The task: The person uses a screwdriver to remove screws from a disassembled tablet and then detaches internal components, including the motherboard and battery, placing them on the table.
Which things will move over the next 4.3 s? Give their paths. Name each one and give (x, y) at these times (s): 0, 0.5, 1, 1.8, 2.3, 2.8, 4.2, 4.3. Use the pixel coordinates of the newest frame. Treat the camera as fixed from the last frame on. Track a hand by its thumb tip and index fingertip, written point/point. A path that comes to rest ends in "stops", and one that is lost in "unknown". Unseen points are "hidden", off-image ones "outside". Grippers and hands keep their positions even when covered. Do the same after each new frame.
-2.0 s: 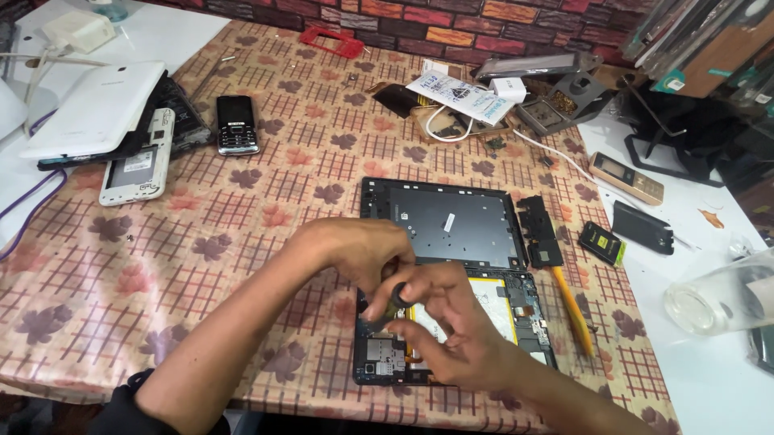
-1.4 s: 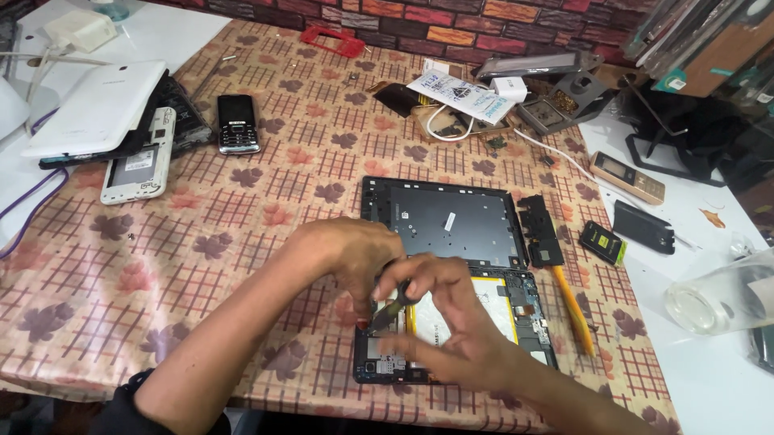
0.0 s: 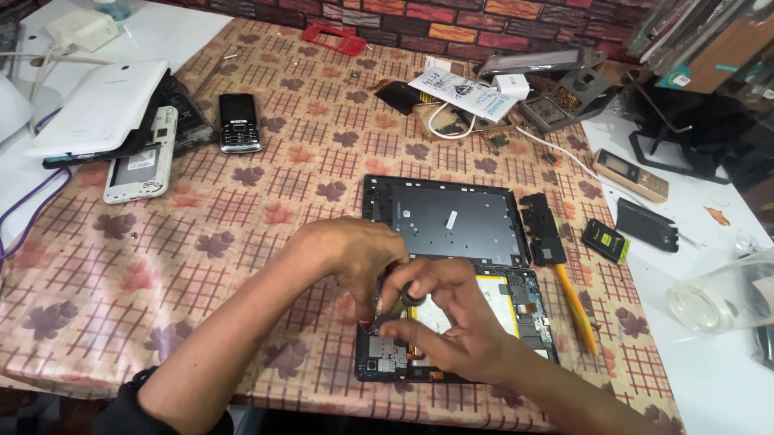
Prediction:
green and black screwdriver: (397, 307) (399, 296) (376, 311) (352, 346) (351, 349) (347, 347) stops
left hand: (355, 315)/(367, 295) (354, 322)/(371, 300) (366, 296)/(377, 290) (382, 282)/(370, 258) (384, 279)/(370, 255) (380, 283)/(373, 260) (352, 296)/(355, 273) (350, 297)/(353, 276)
right hand: (390, 328)/(413, 287) (394, 320)/(413, 274) (385, 331)/(369, 274) (370, 340)/(343, 325) (376, 341)/(342, 322) (375, 342)/(363, 333) (371, 341)/(351, 331) (364, 343)/(351, 325)

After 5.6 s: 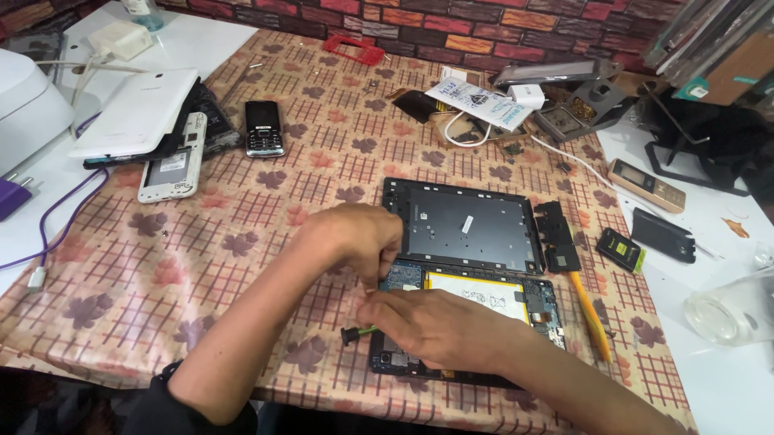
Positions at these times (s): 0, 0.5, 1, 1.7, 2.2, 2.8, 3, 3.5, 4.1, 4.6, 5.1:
green and black screwdriver: (364, 331) (356, 341) (396, 301) (417, 294) (416, 298) (409, 299) (399, 298) (406, 295) (406, 285) (370, 333) (370, 334)
left hand: (364, 290)/(370, 273) (366, 289)/(365, 269) (367, 298)/(375, 272) (371, 294)/(375, 276) (371, 296)/(378, 277) (376, 302)/(377, 276) (373, 317)/(380, 280) (372, 312)/(379, 289) (378, 306)/(390, 288) (376, 282)/(382, 269) (387, 284)/(388, 264)
right hand: (415, 334)/(371, 316) (383, 336)/(375, 325) (405, 314)/(391, 273) (396, 319)/(440, 279) (396, 319)/(437, 283) (396, 319)/(428, 283) (401, 316)/(416, 279) (406, 313)/(425, 276) (412, 303)/(412, 272) (392, 330)/(360, 309) (399, 331)/(352, 305)

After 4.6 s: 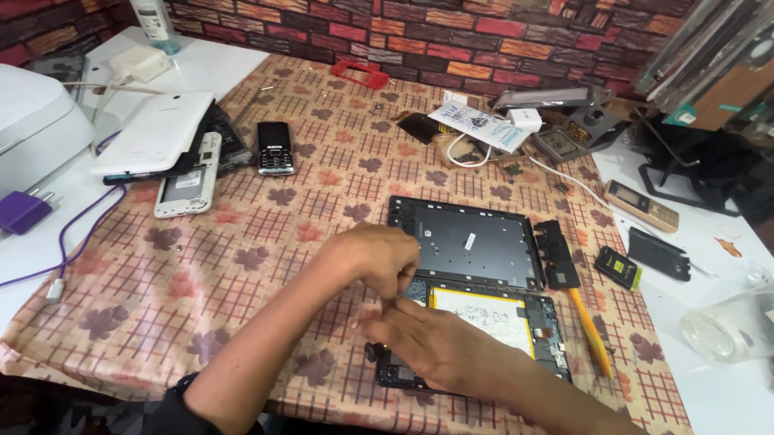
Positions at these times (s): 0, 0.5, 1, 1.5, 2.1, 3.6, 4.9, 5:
green and black screwdriver: (379, 349) (378, 351) (417, 280) (481, 238) (445, 304) (424, 347) (418, 355) (415, 360)
left hand: (384, 300)/(390, 287) (394, 302)/(395, 282) (399, 320)/(399, 289) (408, 318)/(407, 292) (403, 344)/(419, 324) (398, 340)/(404, 313) (394, 333)/(399, 314) (393, 331)/(398, 310)
right hand: (400, 347)/(369, 325) (406, 348)/(361, 321) (442, 304)/(426, 277) (487, 258)/(479, 213) (434, 338)/(453, 272) (416, 382)/(440, 326) (430, 371)/(434, 342) (425, 373)/(426, 347)

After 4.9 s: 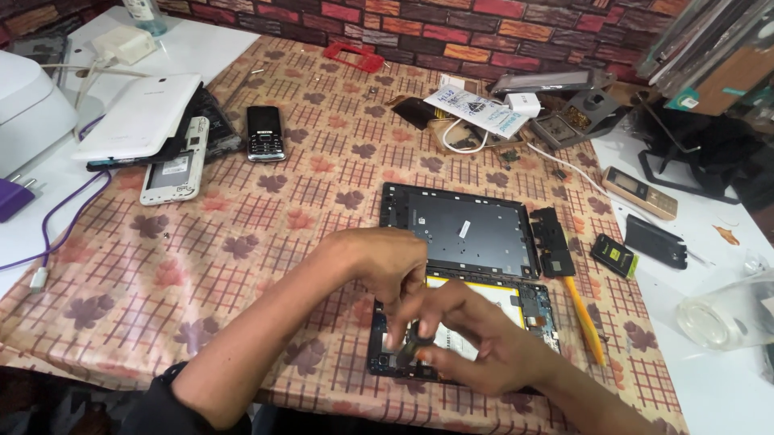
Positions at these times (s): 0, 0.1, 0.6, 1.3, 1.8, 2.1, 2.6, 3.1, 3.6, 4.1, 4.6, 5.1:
green and black screwdriver: (410, 343) (407, 348) (409, 338) (420, 343) (418, 337) (416, 342) (416, 328) (402, 344) (370, 371) (374, 371) (384, 363) (387, 366)
left hand: (388, 320)/(392, 301) (386, 318)/(391, 297) (393, 330)/(392, 307) (391, 343)/(402, 323) (393, 347)/(405, 328) (392, 343)/(403, 322) (389, 345)/(399, 324) (384, 313)/(393, 300) (385, 331)/(390, 305) (384, 328)/(389, 305) stops
right hand: (422, 359)/(426, 330) (418, 360)/(417, 334) (410, 364)/(419, 329) (419, 364)/(431, 330) (421, 356)/(437, 322) (426, 357)/(439, 330) (425, 347)/(430, 305) (405, 371)/(370, 306) (414, 386)/(354, 337) (403, 385)/(356, 330) (404, 383)/(372, 334) (402, 382)/(380, 334)

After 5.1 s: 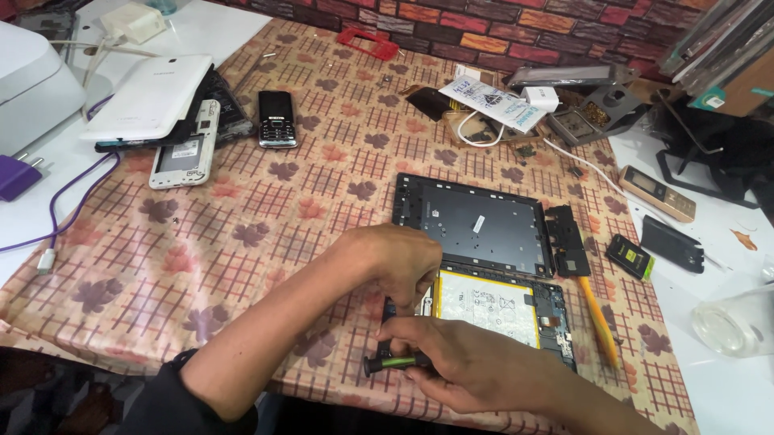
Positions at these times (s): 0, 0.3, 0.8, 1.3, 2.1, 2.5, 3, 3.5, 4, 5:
green and black screwdriver: (397, 361) (370, 379) (442, 269) (505, 211) (511, 206) (510, 207) (515, 205) (603, 217) (588, 304) (558, 292)
opened tablet with exposed battery: (478, 326) (478, 326) (478, 326) (478, 326) (478, 326) (478, 326) (478, 326) (478, 326) (484, 331) (443, 335)
small metal shield plate: hidden hidden (409, 342) (409, 342) (411, 339) (366, 290) (336, 278) stops
left hand: (396, 318)/(400, 294) (396, 323)/(399, 299) (397, 324)/(393, 295) (410, 307)/(425, 286) (426, 317)/(443, 311) (389, 276)/(402, 269) (373, 259)/(374, 250) (408, 257)/(407, 238) (489, 335)/(494, 290) (522, 361)/(520, 344)
right hand: (411, 378)/(390, 328) (406, 378)/(370, 368) (460, 296)/(444, 260) (503, 228)/(511, 184) (513, 222)/(514, 181) (506, 228)/(510, 186) (515, 218)/(511, 180) (577, 228)/(574, 215) (571, 360)/(551, 289) (543, 309)/(525, 276)

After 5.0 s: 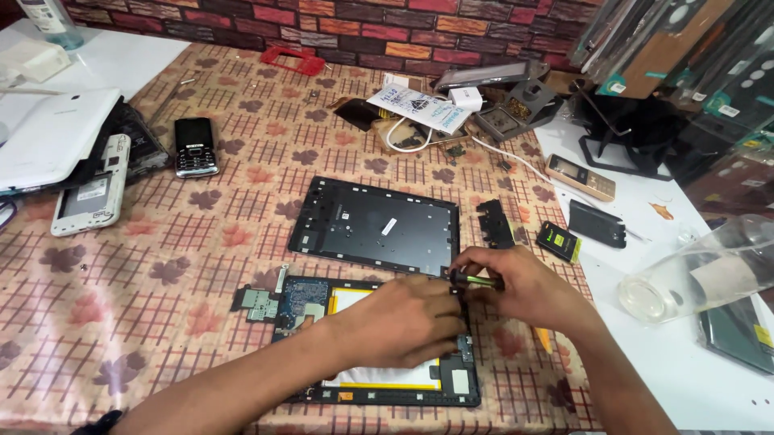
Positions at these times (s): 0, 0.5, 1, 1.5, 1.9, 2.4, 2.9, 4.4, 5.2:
green and black screwdriver: (479, 280) (481, 264) (481, 261) (484, 261) (483, 259) (483, 266) (484, 285) (479, 278) (483, 274)
left hand: (448, 352)/(446, 335) (445, 347)/(443, 340) (451, 355)/(455, 344) (454, 356)/(454, 347) (452, 354)/(455, 345) (447, 356)/(446, 348) (447, 333)/(454, 325) (450, 328)/(441, 310) (449, 361)/(444, 349)
right hand: (467, 298)/(449, 269) (465, 269)/(454, 265) (465, 268)/(455, 265) (464, 267)/(462, 272) (467, 266)/(457, 266) (466, 278)/(460, 273) (483, 328)/(487, 315) (478, 296)/(471, 289) (475, 286)/(461, 278)

